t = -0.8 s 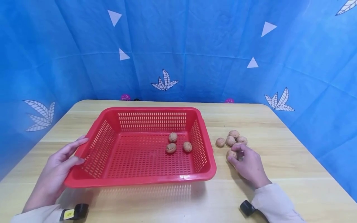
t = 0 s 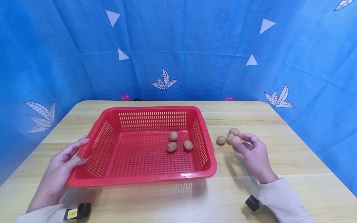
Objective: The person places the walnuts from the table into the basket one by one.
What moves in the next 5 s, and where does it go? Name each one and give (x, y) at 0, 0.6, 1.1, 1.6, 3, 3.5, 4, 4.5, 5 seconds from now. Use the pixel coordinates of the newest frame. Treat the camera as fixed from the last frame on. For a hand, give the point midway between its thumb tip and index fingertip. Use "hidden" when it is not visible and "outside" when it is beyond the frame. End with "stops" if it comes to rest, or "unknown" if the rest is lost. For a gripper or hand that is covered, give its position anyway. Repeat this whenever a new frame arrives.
light brown walnut: (236, 141) (230, 129) (213, 119) (196, 111) (161, 119) (156, 135) (156, 142) stops
right hand: (234, 139) (230, 124) (212, 114) (194, 104) (156, 118) (152, 134) (150, 144) (149, 139) (154, 111)

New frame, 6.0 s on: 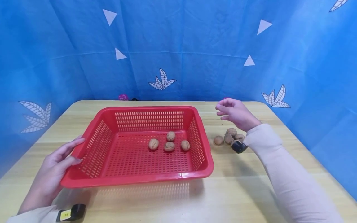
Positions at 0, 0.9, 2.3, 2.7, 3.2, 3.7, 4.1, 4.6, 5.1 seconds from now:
light brown walnut: (239, 138) (239, 137) (225, 119) (213, 116) (203, 113) (194, 109) (182, 108) (169, 107) (159, 113)
right hand: (214, 107) (233, 132) (221, 116) (208, 112) (198, 109) (190, 105) (177, 102) (162, 104) (153, 112)

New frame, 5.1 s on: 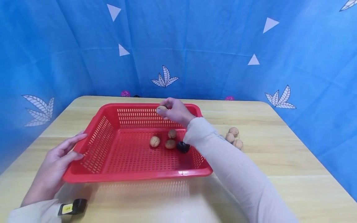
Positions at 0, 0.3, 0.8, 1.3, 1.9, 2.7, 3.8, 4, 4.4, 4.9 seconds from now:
light brown walnut: (162, 111) (161, 123) (160, 131) (161, 134) (166, 136) stops
right hand: (155, 110) (155, 123) (154, 135) (153, 137) (156, 109) (204, 99) (234, 122) (234, 124) (230, 128) (233, 127)

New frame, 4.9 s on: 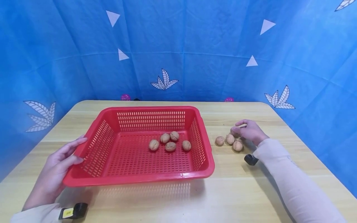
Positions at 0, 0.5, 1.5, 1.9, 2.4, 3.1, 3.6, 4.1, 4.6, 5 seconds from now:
light brown walnut: (235, 131) (233, 122) (211, 108) (199, 104) (182, 105) (163, 118) (159, 129) (157, 131) (156, 136) (158, 136)
right hand: (232, 128) (230, 118) (207, 104) (195, 100) (177, 101) (157, 116) (152, 131) (150, 133) (150, 138) (151, 134)

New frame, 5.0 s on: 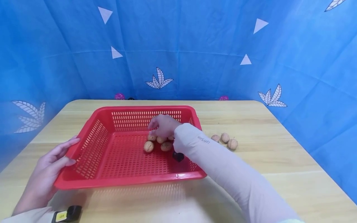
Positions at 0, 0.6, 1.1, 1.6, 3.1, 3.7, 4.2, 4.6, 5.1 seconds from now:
light brown walnut: (233, 144) (233, 144) (233, 144) (233, 144) (231, 144) (234, 140) (233, 134) (227, 127) (211, 117)
right hand: (146, 134) (147, 114) (190, 104) (242, 122) (231, 142) (234, 139) (233, 132) (228, 123) (212, 112)

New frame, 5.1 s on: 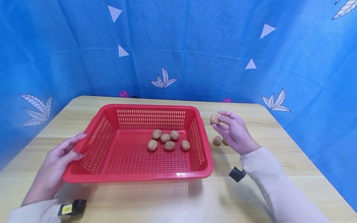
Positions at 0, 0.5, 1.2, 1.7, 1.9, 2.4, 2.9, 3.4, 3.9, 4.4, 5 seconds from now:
light brown walnut: (215, 119) (199, 112) (180, 106) (163, 103) (158, 113) (154, 127) (147, 132) (145, 135) (145, 139) stops
right hand: (216, 114) (199, 106) (179, 99) (160, 98) (153, 108) (147, 127) (141, 131) (138, 134) (138, 142) (138, 130) (154, 100)

